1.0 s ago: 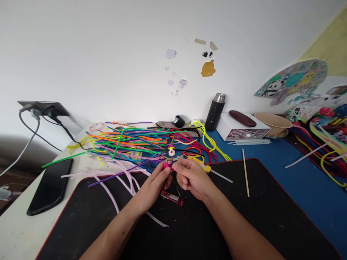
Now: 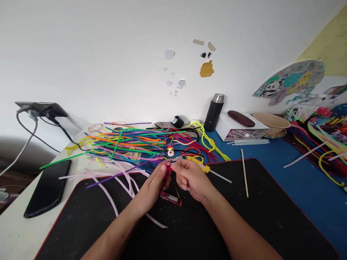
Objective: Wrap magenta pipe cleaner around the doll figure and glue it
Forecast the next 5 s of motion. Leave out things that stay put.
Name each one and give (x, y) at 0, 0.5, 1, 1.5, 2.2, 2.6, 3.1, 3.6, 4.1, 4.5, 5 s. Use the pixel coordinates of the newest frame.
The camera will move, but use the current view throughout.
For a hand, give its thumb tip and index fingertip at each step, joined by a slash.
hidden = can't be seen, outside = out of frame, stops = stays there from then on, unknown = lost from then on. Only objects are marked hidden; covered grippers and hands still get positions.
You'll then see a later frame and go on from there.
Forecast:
left hand: (165, 165)/(172, 174) (166, 163)/(171, 173) (168, 164)/(172, 173) (162, 161)/(166, 173) (164, 160)/(170, 169) (165, 160)/(172, 163) (161, 159)/(168, 159) (162, 161)/(169, 160) (164, 162)/(173, 160) (164, 165)/(173, 159) (163, 162)/(173, 160)
right hand: (171, 163)/(177, 172) (170, 163)/(176, 172) (169, 164)/(174, 173) (169, 164)/(167, 167) (170, 162)/(170, 168) (170, 161)/(173, 175) (168, 162)/(169, 171) (168, 162)/(171, 172) stops

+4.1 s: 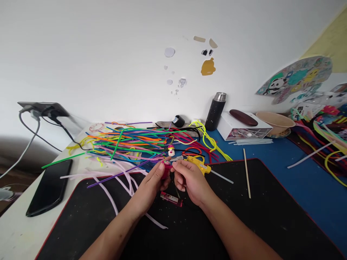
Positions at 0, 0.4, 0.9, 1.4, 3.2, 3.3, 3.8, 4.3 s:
magenta pipe-cleaner doll body: (166, 170) (167, 169) (166, 170) (165, 170) (162, 171) (162, 172) (162, 173) (162, 176)
left hand: (164, 161)/(173, 159) (164, 165)/(173, 159) (163, 162)/(173, 160) (161, 160)/(169, 173) (160, 160)/(165, 171) (160, 160)/(165, 172) (161, 160)/(164, 173) (165, 163)/(167, 176)
right hand: (172, 161)/(173, 171) (174, 160)/(174, 171) (173, 161)/(173, 172) (172, 162)/(172, 173) (168, 163)/(169, 174) (168, 164)/(168, 175) (172, 160)/(169, 160) (167, 172)/(163, 160)

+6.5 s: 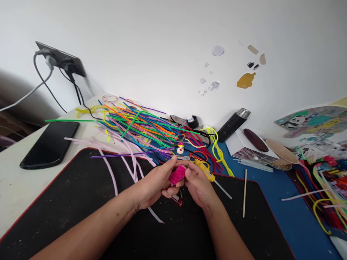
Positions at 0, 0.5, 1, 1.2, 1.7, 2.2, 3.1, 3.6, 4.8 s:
left hand: (183, 157)/(186, 176) (185, 164)/(183, 177) (183, 163)/(179, 176) (181, 163)/(179, 176) (182, 163)/(180, 175) stops

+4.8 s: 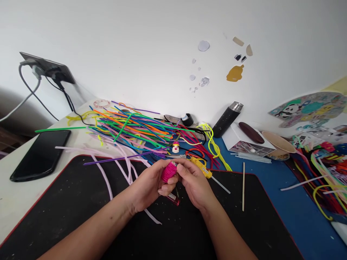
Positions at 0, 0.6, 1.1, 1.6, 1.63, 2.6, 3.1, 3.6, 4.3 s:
magenta pipe-cleaner doll body: (169, 172) (172, 173) (175, 170) (174, 171) (174, 171) (176, 164) (174, 168) (175, 166) (175, 165)
left hand: (175, 162)/(175, 174) (178, 162)/(178, 174) (183, 175)/(184, 169) (182, 178)/(183, 174) (183, 177)/(183, 174) (182, 168)/(178, 162) (179, 163)/(175, 159) (177, 162)/(176, 158) (178, 162)/(178, 157)
right hand: (177, 164)/(172, 162) (180, 162)/(173, 163) (181, 161)/(172, 163) (181, 162)/(173, 164) (181, 162)/(173, 164) (182, 161)/(179, 159) (183, 161)/(176, 160) (179, 163)/(177, 159) (178, 165)/(179, 159)

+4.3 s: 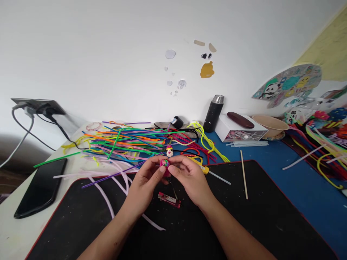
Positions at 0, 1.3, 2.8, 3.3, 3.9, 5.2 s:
magenta pipe-cleaner doll body: (165, 168) (168, 168) (171, 168) (171, 170) (173, 171) (170, 173)
left hand: (166, 165)/(167, 160) (168, 167)/(171, 158) (173, 172)/(169, 162) (171, 173)/(167, 163) (170, 169)/(165, 163) (169, 168)/(167, 164)
right hand: (168, 167)/(169, 162) (171, 161)/(169, 160) (174, 159)/(170, 163) (174, 158)/(169, 163) (175, 159)/(171, 162) (169, 163)/(171, 162)

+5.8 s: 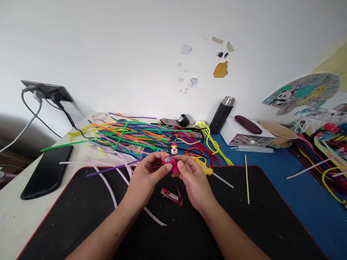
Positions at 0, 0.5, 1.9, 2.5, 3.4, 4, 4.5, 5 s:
right hand: (178, 160)/(174, 159) (175, 163)/(174, 161) (174, 165)/(172, 164) (173, 166)/(171, 165) (172, 166)/(171, 165) (172, 166)/(171, 166) (170, 167)/(170, 166) (173, 164)/(171, 162)

